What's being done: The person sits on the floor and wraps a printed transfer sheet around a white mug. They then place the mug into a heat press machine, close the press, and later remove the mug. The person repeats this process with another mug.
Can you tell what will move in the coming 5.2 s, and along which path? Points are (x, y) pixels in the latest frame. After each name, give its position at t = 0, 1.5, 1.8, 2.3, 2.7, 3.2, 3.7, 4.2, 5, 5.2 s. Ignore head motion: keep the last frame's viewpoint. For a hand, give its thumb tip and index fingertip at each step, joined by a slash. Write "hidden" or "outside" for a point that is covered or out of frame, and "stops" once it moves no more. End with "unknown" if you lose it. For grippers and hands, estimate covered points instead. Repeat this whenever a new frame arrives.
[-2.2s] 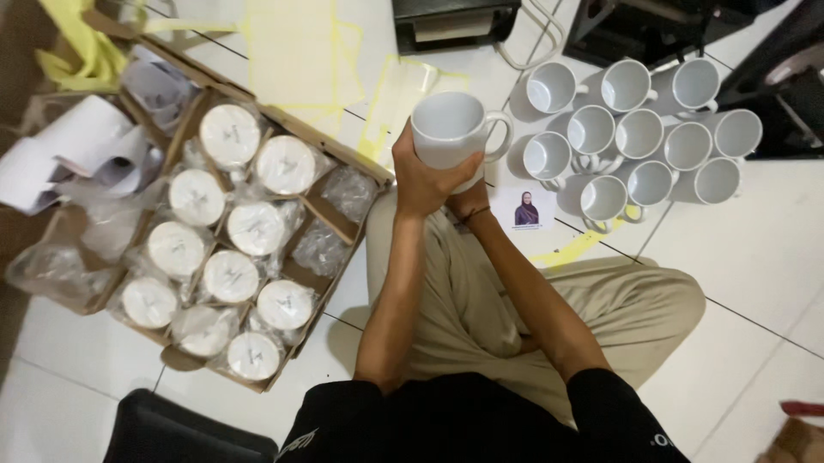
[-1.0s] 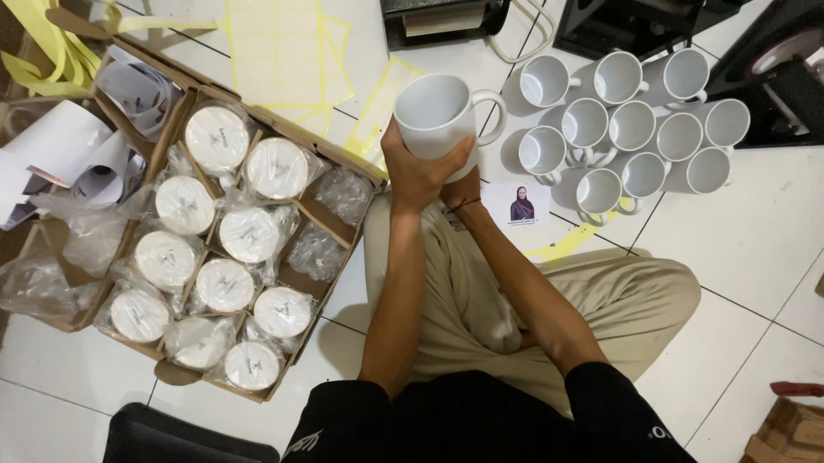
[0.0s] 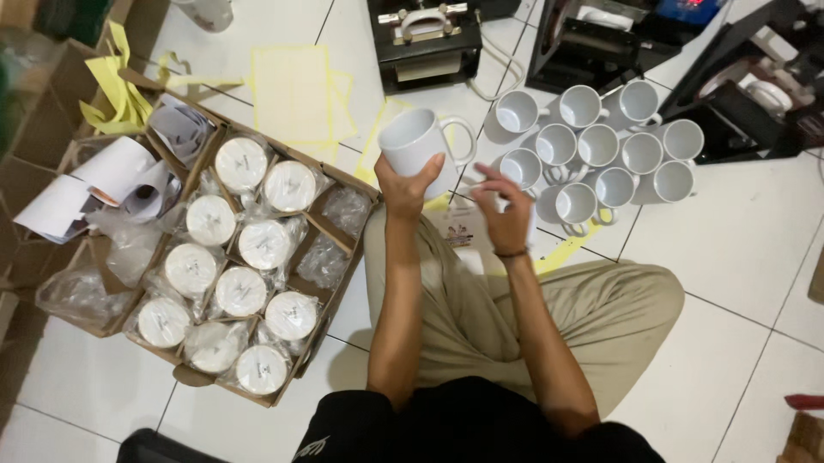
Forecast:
left hand: (455, 160)/(420, 146) (520, 240)/(470, 211) (487, 254)/(442, 207) (411, 210)/(357, 183) (421, 214)/(371, 184) (428, 217)/(384, 189) (430, 217)/(370, 189) (433, 213)/(367, 184) (482, 402)/(481, 304) (478, 372)/(503, 343)
right hand: (473, 196)/(476, 197) (522, 253)/(574, 222) (500, 223)/(528, 211) (436, 194)/(436, 181) (419, 186)/(423, 167) (423, 195)/(425, 172) (423, 185)/(425, 184) (429, 177)/(438, 183) (571, 327)/(583, 309) (579, 416)/(592, 390)

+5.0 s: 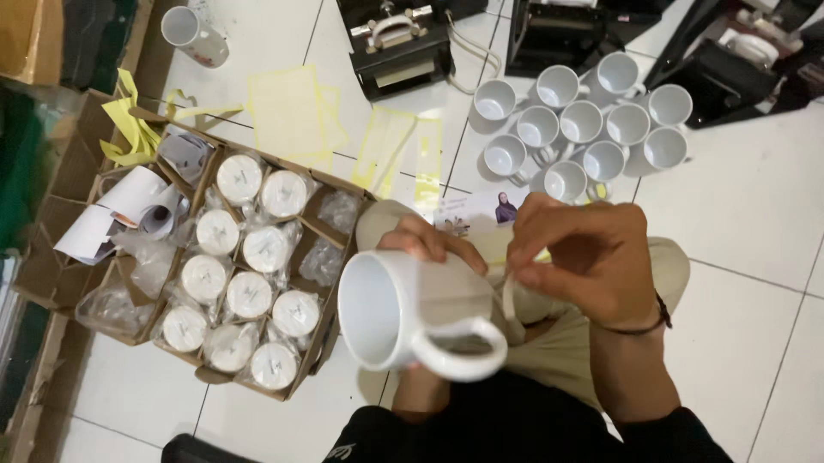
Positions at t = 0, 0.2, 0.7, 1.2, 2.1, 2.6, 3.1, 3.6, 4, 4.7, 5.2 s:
white mug: (412, 311) (412, 311) (412, 311) (412, 311) (412, 311) (412, 311) (412, 311) (412, 311) (702, 181) (639, 188) (639, 188)
left hand: (426, 361)/(423, 274) (413, 330)/(438, 304) (425, 427)/(472, 384) outside/(489, 440) outside/(537, 448) (579, 419)/(603, 375) (617, 354)/(634, 274) (629, 264)/(616, 201) (547, 253)/(549, 232) (492, 248)/(479, 198) (390, 242)/(376, 235)
right hand: (509, 287)/(519, 270) (499, 359)/(507, 334) (522, 419)/(535, 403) outside outside/(565, 460) outside/(631, 378) (629, 325)/(652, 352) (657, 238)/(659, 258) (655, 211)/(656, 231) (622, 247)/(629, 242) (400, 247)/(396, 241)

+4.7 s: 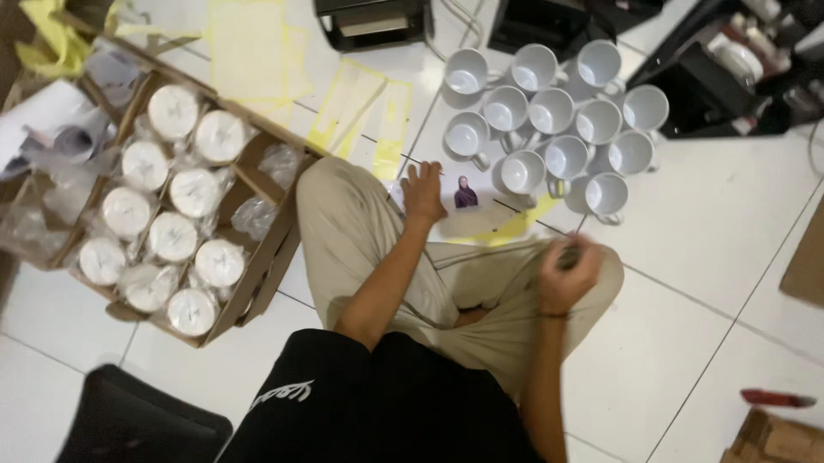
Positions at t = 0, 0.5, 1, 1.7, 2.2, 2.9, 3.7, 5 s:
left hand: (446, 225)/(442, 172) (319, 199)/(305, 189) (164, 235)/(157, 227) (178, 229)/(171, 224) (195, 252)/(226, 223) (242, 238)/(272, 246) (238, 198)/(240, 202) (446, 209)/(447, 181)
right hand: (565, 246)/(574, 242) (328, 206)/(325, 199) (181, 209)/(181, 191) (215, 195)/(243, 167) (209, 264)/(215, 247) (321, 272)/(318, 248) (463, 261)/(477, 254) (548, 288)/(553, 299)

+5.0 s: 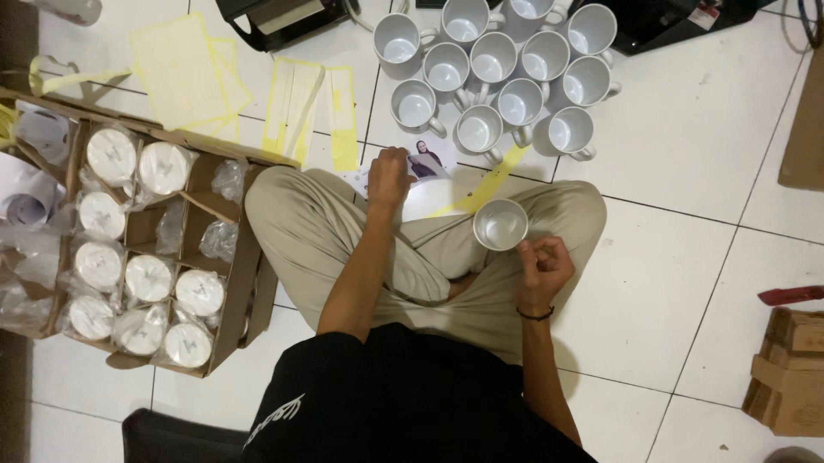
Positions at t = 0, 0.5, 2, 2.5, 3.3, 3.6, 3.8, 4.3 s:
left hand: (414, 189)/(407, 162) (423, 182)/(416, 174) (476, 223)/(484, 173) (487, 228)/(485, 182) (489, 212)/(474, 205) (498, 233)/(478, 207) (493, 251)/(482, 209) (445, 239)/(449, 196)
right hand: (527, 246)/(534, 256) (515, 244)/(522, 255) (533, 225)/(527, 235) (528, 218)/(536, 238) (522, 213)/(525, 234) (518, 218)/(525, 241) (514, 219)/(521, 245) (439, 258)/(472, 211)

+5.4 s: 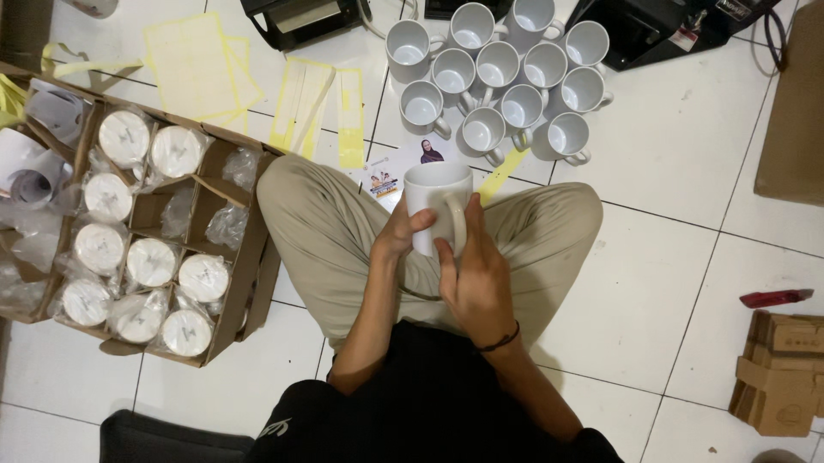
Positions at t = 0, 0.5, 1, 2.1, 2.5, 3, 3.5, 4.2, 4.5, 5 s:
left hand: (445, 223)/(443, 183) (456, 207)/(445, 179) (461, 223)/(445, 176) (462, 217)/(454, 169) (460, 212)/(449, 168) (432, 195)/(429, 168) (399, 207)/(421, 172) (414, 216)/(432, 185) (444, 219)/(424, 177) (334, 237)/(321, 189)
right hand: (441, 249)/(476, 204) (444, 249)/(476, 195) (456, 234)/(477, 188) (446, 227)/(469, 186) (449, 224)/(467, 185) (429, 227)/(462, 181) (448, 263)/(441, 193) (412, 236)/(446, 201) (418, 239)/(440, 205) (357, 156)/(361, 146)

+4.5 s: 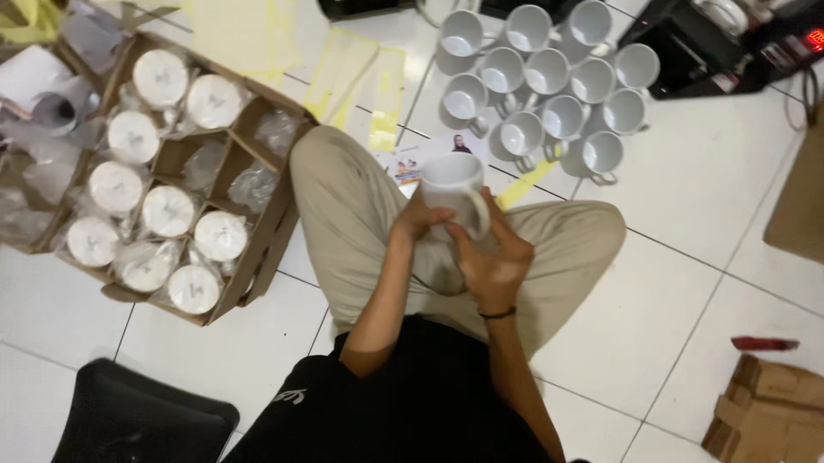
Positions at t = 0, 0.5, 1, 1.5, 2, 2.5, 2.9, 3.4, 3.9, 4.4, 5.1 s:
left hand: (472, 216)/(455, 171) (359, 217)/(356, 165) (354, 101)/(326, 55) (352, 96)/(327, 55) (348, 93)/(324, 51) (351, 70)/(312, 34) (359, 76)/(332, 74) (379, 100)/(353, 76) (390, 102)/(361, 79) (390, 101)/(362, 83) (373, 91)/(335, 91)
right hand: (452, 231)/(482, 201) (395, 139)/(400, 130) (384, 106)/(383, 86) (373, 101)/(389, 92) (390, 103)/(398, 97) (386, 115)/(387, 111) (379, 108)/(398, 87) (380, 114)/(391, 74) (382, 117)/(430, 64) (367, 130)/(395, 86) (367, 84)/(378, 79)

